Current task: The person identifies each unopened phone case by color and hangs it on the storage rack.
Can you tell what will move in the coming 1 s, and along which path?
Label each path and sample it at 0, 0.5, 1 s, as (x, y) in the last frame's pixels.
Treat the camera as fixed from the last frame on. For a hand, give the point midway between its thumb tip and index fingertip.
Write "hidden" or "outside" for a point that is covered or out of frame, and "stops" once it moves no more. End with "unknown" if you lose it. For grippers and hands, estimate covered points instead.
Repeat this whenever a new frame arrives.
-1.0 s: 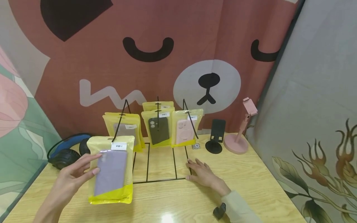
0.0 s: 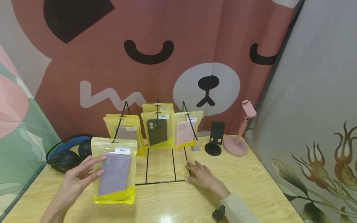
purple phone case in yellow packaging: (114, 171) (116, 163) (123, 146)
left hand: (103, 166) (107, 157) (114, 142)

